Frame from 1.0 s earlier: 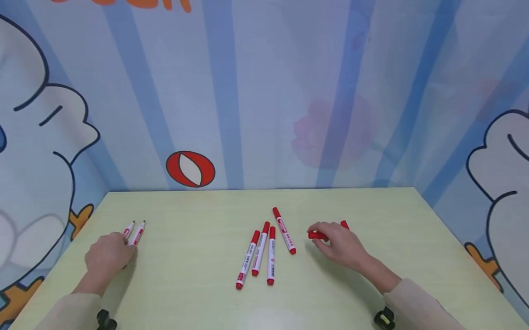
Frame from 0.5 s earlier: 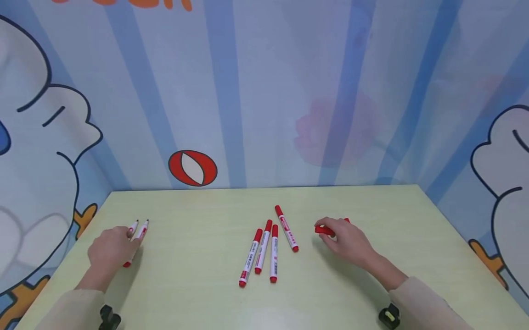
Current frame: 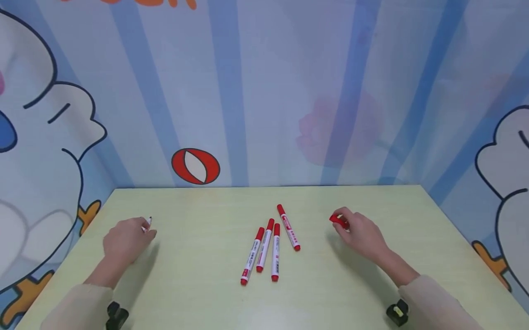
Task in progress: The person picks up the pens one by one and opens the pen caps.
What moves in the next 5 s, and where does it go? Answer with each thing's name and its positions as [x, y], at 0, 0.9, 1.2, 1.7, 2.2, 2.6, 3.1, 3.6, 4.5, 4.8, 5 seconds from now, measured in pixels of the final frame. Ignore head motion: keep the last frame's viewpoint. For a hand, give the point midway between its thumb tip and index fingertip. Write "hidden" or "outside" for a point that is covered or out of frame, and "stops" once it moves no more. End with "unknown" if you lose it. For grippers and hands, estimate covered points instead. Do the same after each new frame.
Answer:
red marker cap: [338, 221] [360, 216] [363, 215] [363, 219] [362, 221] [361, 222] hidden hidden [362, 225] stops
left hand: [159, 228] [182, 232] [199, 232] [214, 234] [220, 235] [220, 235] [224, 234] [233, 232] [250, 246] [253, 248] [253, 250]
right hand: [328, 218] [349, 213] [352, 211] [353, 215] [352, 219] [352, 218] [353, 216] [350, 209] [313, 218] [307, 220] [305, 222]

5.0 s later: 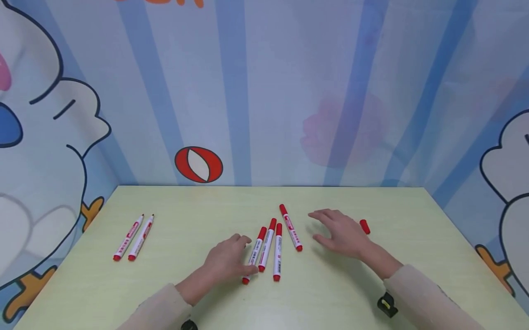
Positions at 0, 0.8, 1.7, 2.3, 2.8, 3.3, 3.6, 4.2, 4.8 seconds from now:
white and red marker: [254, 256] [250, 251] [245, 242] [249, 244] [255, 247] [260, 250] [262, 250] [268, 245] [272, 240]
red marker cap: [262, 233] [263, 233] [261, 228] [266, 234] [273, 238] [280, 244] [282, 246] [290, 242] [295, 240]
left hand: [255, 250] [248, 252] [241, 242] [242, 244] [245, 246] [251, 248] [251, 249] [256, 244] [259, 238]
right hand: [307, 222] [302, 226] [297, 229] [295, 231] [292, 232] [286, 235] stops

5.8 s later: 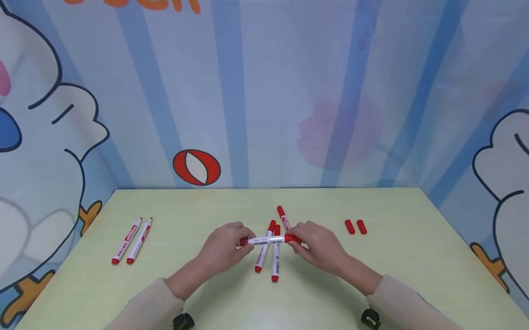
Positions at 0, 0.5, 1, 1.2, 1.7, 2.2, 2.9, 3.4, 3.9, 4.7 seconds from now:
white and red marker: [267, 240] [259, 235] [248, 236] [241, 237] [220, 230] [197, 225] [181, 225] [173, 226] [173, 230] [164, 234]
red marker cap: [293, 238] [301, 233] [305, 231] [304, 230] [307, 231] [310, 231] [311, 233] [320, 228] [326, 226] [332, 222]
left hand: [255, 238] [248, 234] [238, 234] [231, 235] [212, 231] [192, 228] [179, 231] [175, 232] [175, 237] [168, 241]
right hand: [285, 236] [292, 230] [296, 228] [296, 228] [298, 227] [301, 229] [303, 230] [311, 226] [317, 224] [324, 220]

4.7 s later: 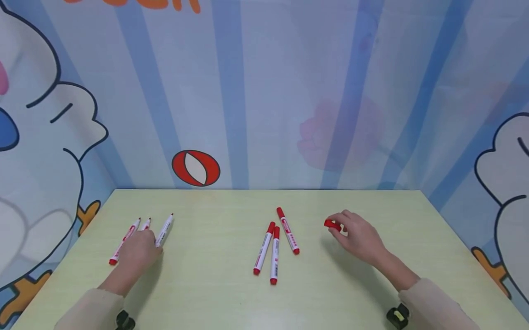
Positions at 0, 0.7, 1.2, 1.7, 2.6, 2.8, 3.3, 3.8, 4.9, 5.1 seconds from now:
white and red marker: [162, 235] [155, 239] [151, 240] [153, 239] [151, 238] stops
red marker cap: [332, 225] [350, 219] [365, 217] [364, 217] [366, 217] [369, 216] [377, 218] [374, 222] stops
left hand: [166, 242] [158, 244] [154, 242] [155, 242] [154, 241] [156, 241] [158, 233] [170, 230] [194, 226] [196, 225]
right hand: [324, 222] [339, 217] [352, 215] [352, 216] [354, 215] [358, 214] [366, 217] [366, 221] stops

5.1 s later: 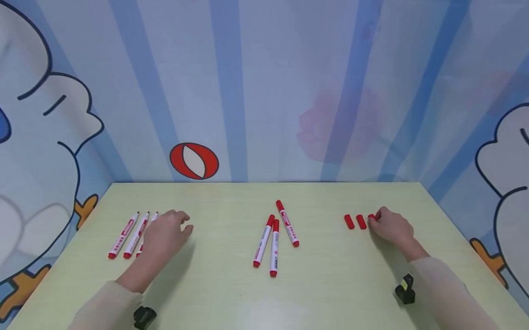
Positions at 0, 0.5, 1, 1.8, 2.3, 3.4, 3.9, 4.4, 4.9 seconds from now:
white and red marker: [264, 242] [264, 242] [264, 242] [264, 242] [264, 242] [262, 238] [256, 234] [248, 232] [250, 232]
left hand: [195, 219] [204, 219] [218, 220] [247, 228] [256, 233] [260, 242] [252, 238] [244, 234] [242, 233]
right hand: [366, 217] [367, 212] [359, 203] [326, 206] [314, 209] [304, 222] [300, 225] [298, 224] [296, 223]

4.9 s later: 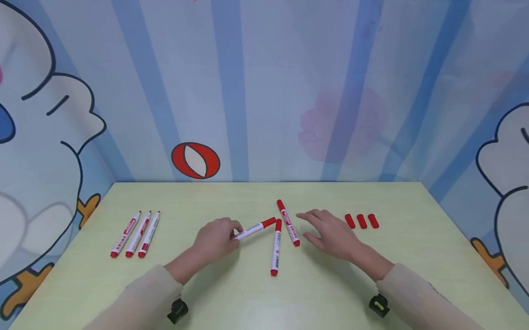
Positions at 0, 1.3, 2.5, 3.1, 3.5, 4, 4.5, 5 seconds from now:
white and red marker: [251, 231] [267, 234] [269, 232] [272, 231] [272, 228] [258, 220] [252, 221] [241, 216]
red marker cap: [269, 222] [290, 232] [293, 231] [296, 228] [297, 227] [318, 220] [322, 220] [323, 218]
left hand: [243, 233] [255, 233] [257, 230] [260, 229] [260, 227] [248, 219] [241, 219] [232, 215]
right hand: [297, 222] [283, 229] [285, 229] [287, 226] [287, 226] [305, 221] [312, 220] [313, 217]

